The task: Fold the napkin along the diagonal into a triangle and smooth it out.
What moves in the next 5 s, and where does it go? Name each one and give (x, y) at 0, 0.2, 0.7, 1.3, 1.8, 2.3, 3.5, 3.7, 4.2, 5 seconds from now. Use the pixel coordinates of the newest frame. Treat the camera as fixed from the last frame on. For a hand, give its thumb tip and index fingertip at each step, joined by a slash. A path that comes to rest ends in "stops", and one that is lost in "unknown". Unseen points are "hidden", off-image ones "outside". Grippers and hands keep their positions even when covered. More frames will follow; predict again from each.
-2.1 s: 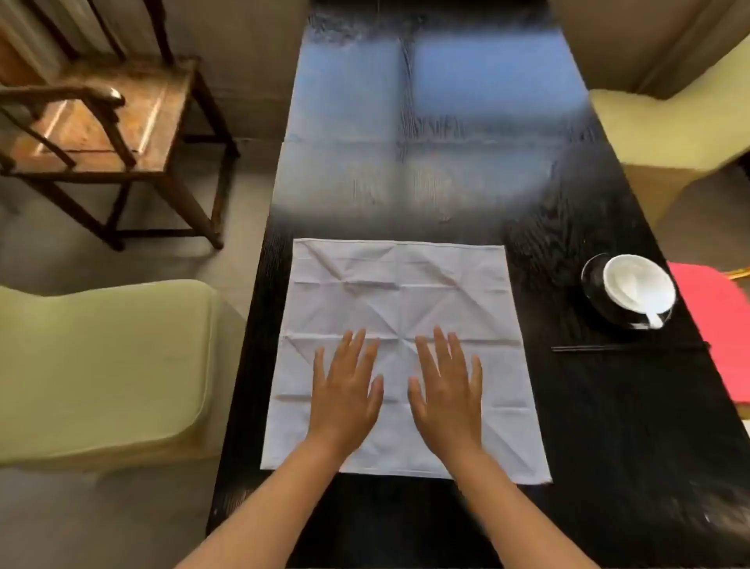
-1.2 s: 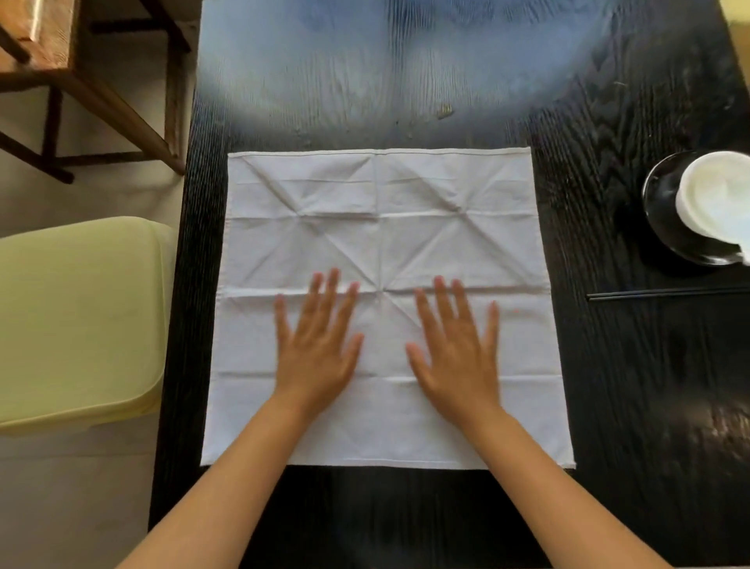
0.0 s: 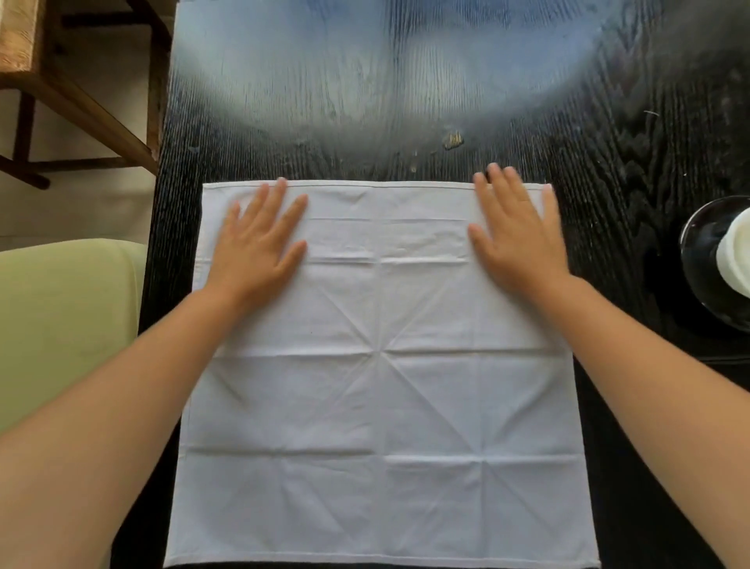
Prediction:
white cloth napkin: (379, 354) (377, 353) (376, 352) (378, 355) (375, 378) (324, 327) (340, 333) (370, 409) (404, 456) (359, 453)
left hand: (302, 239)/(298, 193) (261, 223)/(247, 182) (460, 456)/(465, 400) (472, 515)/(471, 444) (424, 474)/(447, 498) (244, 338)/(252, 331) (226, 278)/(229, 273) (268, 313)/(274, 308) (384, 483)/(382, 420) (439, 509)/(427, 441)
right hand: (473, 225)/(482, 175) (504, 217)/(523, 169) (559, 557)/(502, 473) (574, 536)/(558, 522) (477, 382)/(474, 374) (318, 224)/(317, 225) (405, 241)/(410, 243) (455, 332)/(461, 336) (425, 466)/(444, 417) (557, 522)/(589, 466)

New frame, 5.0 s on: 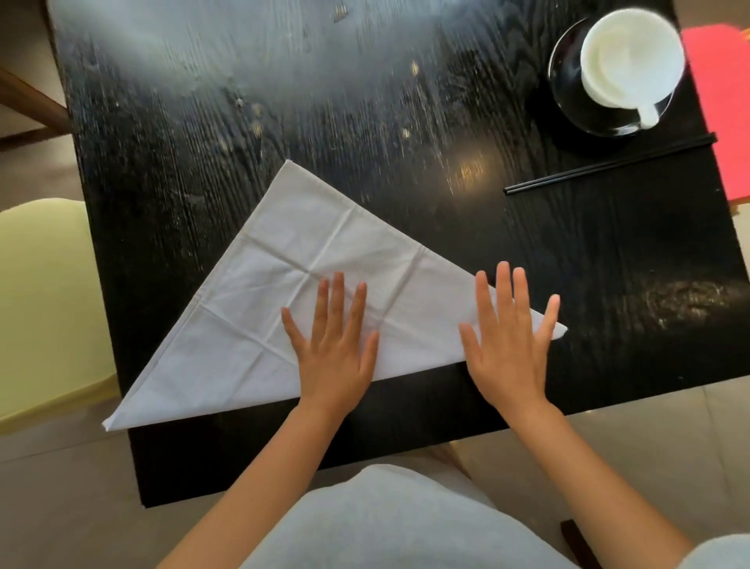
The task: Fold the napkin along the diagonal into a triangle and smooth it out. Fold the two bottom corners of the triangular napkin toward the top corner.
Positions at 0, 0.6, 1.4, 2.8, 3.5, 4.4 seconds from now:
white cloth napkin: (302, 299) (319, 304) (311, 292) (282, 296) (278, 303) (275, 302)
left hand: (373, 326)/(357, 280) (245, 364)/(230, 319) (373, 343)/(356, 296) (358, 343)/(333, 295) (363, 342)/(334, 302) (362, 396)/(342, 344)
right hand: (467, 317)/(487, 271) (384, 330)/(386, 282) (415, 334)/(420, 285) (318, 193)/(327, 211) (300, 167)/(305, 177) (289, 268)/(275, 217)

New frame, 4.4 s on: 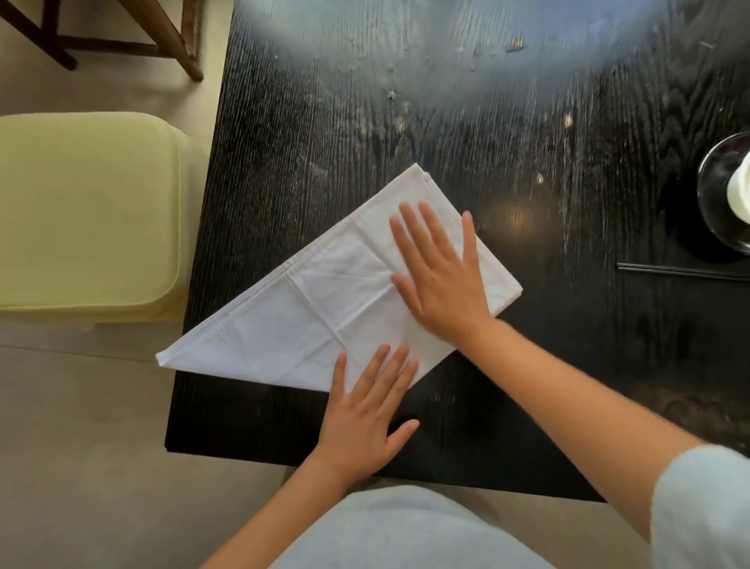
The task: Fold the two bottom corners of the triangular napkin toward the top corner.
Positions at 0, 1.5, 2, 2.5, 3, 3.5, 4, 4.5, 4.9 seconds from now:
white cloth napkin: (363, 296) (374, 295) (399, 265) (394, 292) (401, 273) (398, 278) (396, 275) (400, 277) (391, 280)
left hand: (414, 415)/(407, 357) (196, 356)/(183, 352) (268, 305)/(265, 303) (296, 268)/(309, 247) (366, 299)/(366, 255) (378, 270)/(370, 226) (399, 373)/(409, 323) (390, 278)/(366, 231) (334, 272)/(304, 225)
right hand: (393, 268)/(398, 216) (403, 300)/(416, 246) (344, 311)/(346, 274) (404, 223)/(397, 241) (411, 181)/(405, 155) (401, 226)/(392, 189) (394, 221)/(378, 186) stops

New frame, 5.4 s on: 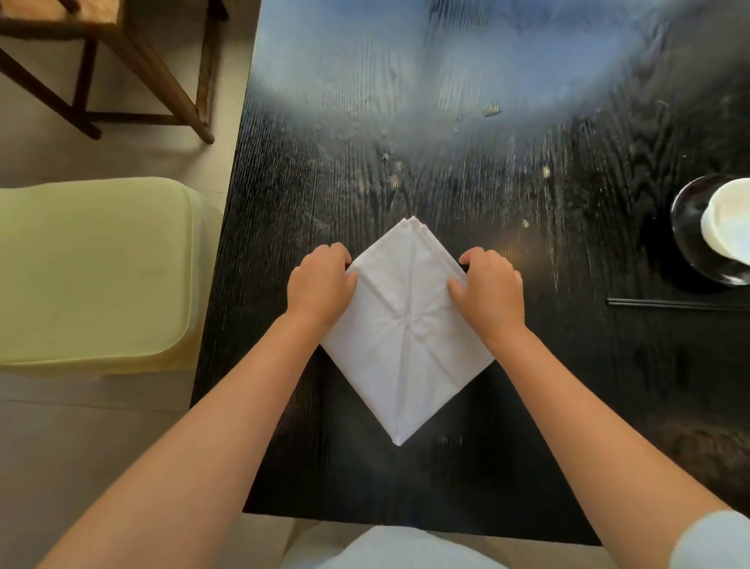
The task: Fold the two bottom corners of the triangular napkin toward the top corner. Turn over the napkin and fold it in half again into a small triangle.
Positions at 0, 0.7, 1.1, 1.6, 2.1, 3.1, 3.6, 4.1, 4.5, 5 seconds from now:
white cloth napkin: (407, 326) (415, 275) (438, 190) (419, 270) (416, 268) (416, 262) (417, 279) (423, 281) (423, 271) (421, 271)
left hand: (351, 261)/(345, 258) (355, 228)/(357, 227) (343, 206)/(347, 198) (406, 301)/(406, 252) (409, 333)/(407, 278) (342, 296)/(361, 287) (361, 312)/(364, 308) (360, 299)/(360, 291) (366, 254)/(367, 252) (361, 259)/(363, 233)
right hand: (457, 272)/(464, 264) (468, 226)/(468, 228) (515, 219)/(515, 212) (441, 289)/(451, 241) (440, 314)/(440, 272) (463, 296)/(458, 294) (467, 315)/(464, 312) (476, 309)/(475, 308) (475, 263)/(475, 267) (474, 257)/(483, 250)

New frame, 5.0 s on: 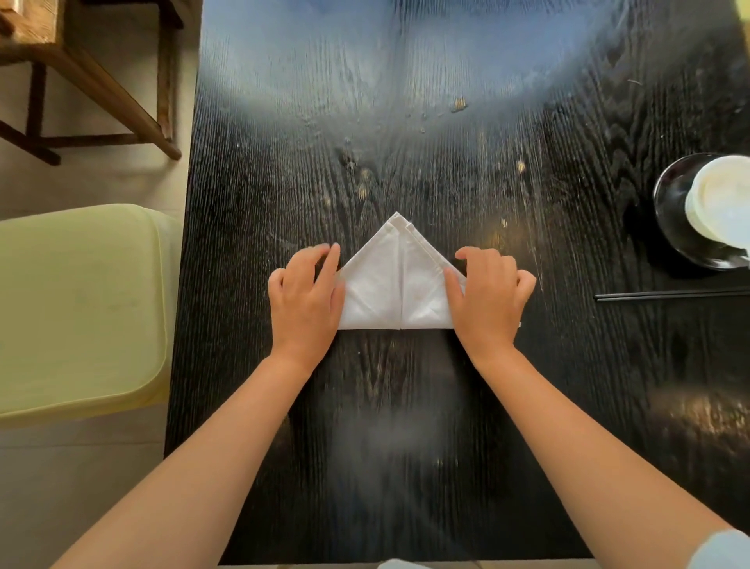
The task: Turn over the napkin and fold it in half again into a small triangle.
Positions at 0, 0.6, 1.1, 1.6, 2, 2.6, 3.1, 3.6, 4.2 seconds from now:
white cloth napkin: (398, 285) (399, 282) (398, 286) (402, 275) (398, 278) (363, 293) (356, 301) (356, 299) (360, 297)
left hand: (333, 279)/(332, 251) (395, 288)/(391, 245) (325, 304)/(327, 262) (421, 345)/(414, 292) (424, 320)/(412, 283) (307, 314)/(312, 297) (287, 304)/(296, 290) (278, 290)/(285, 282) (361, 302)/(345, 262)
right hand: (452, 265)/(461, 257) (405, 289)/(409, 251) (467, 305)/(471, 261) (484, 314)/(500, 297) (483, 308)/(481, 297) (417, 257)/(375, 227) (398, 257)/(400, 254) (400, 254)/(405, 253) (365, 286)/(359, 246)

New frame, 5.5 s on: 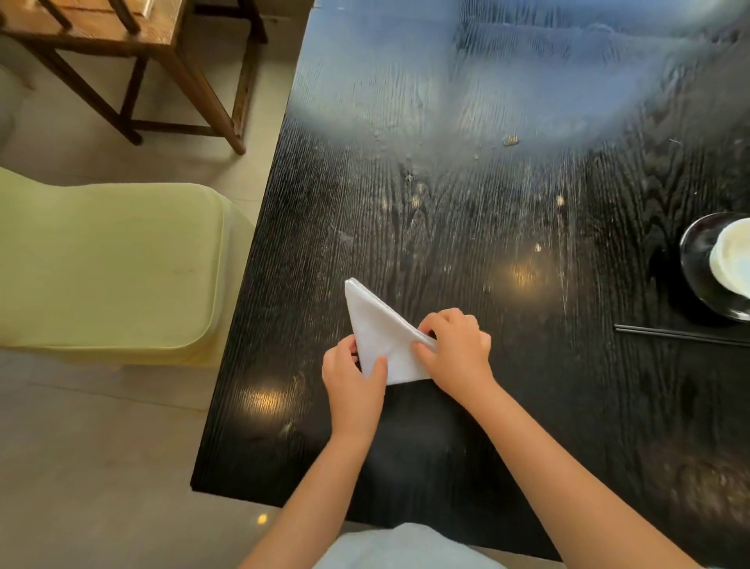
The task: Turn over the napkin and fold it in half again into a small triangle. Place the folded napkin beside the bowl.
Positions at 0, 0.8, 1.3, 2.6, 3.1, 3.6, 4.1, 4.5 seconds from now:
white cloth napkin: (387, 340) (462, 341) (521, 292) outside outside outside outside outside
left hand: (382, 355)/(362, 335) (432, 306)/(448, 291) (459, 330)/(465, 303) outside outside outside outside (698, 165)/(711, 157)
right hand: (417, 334)/(418, 331) (514, 285)/(489, 269) (643, 258)/(655, 241) outside outside outside outside outside

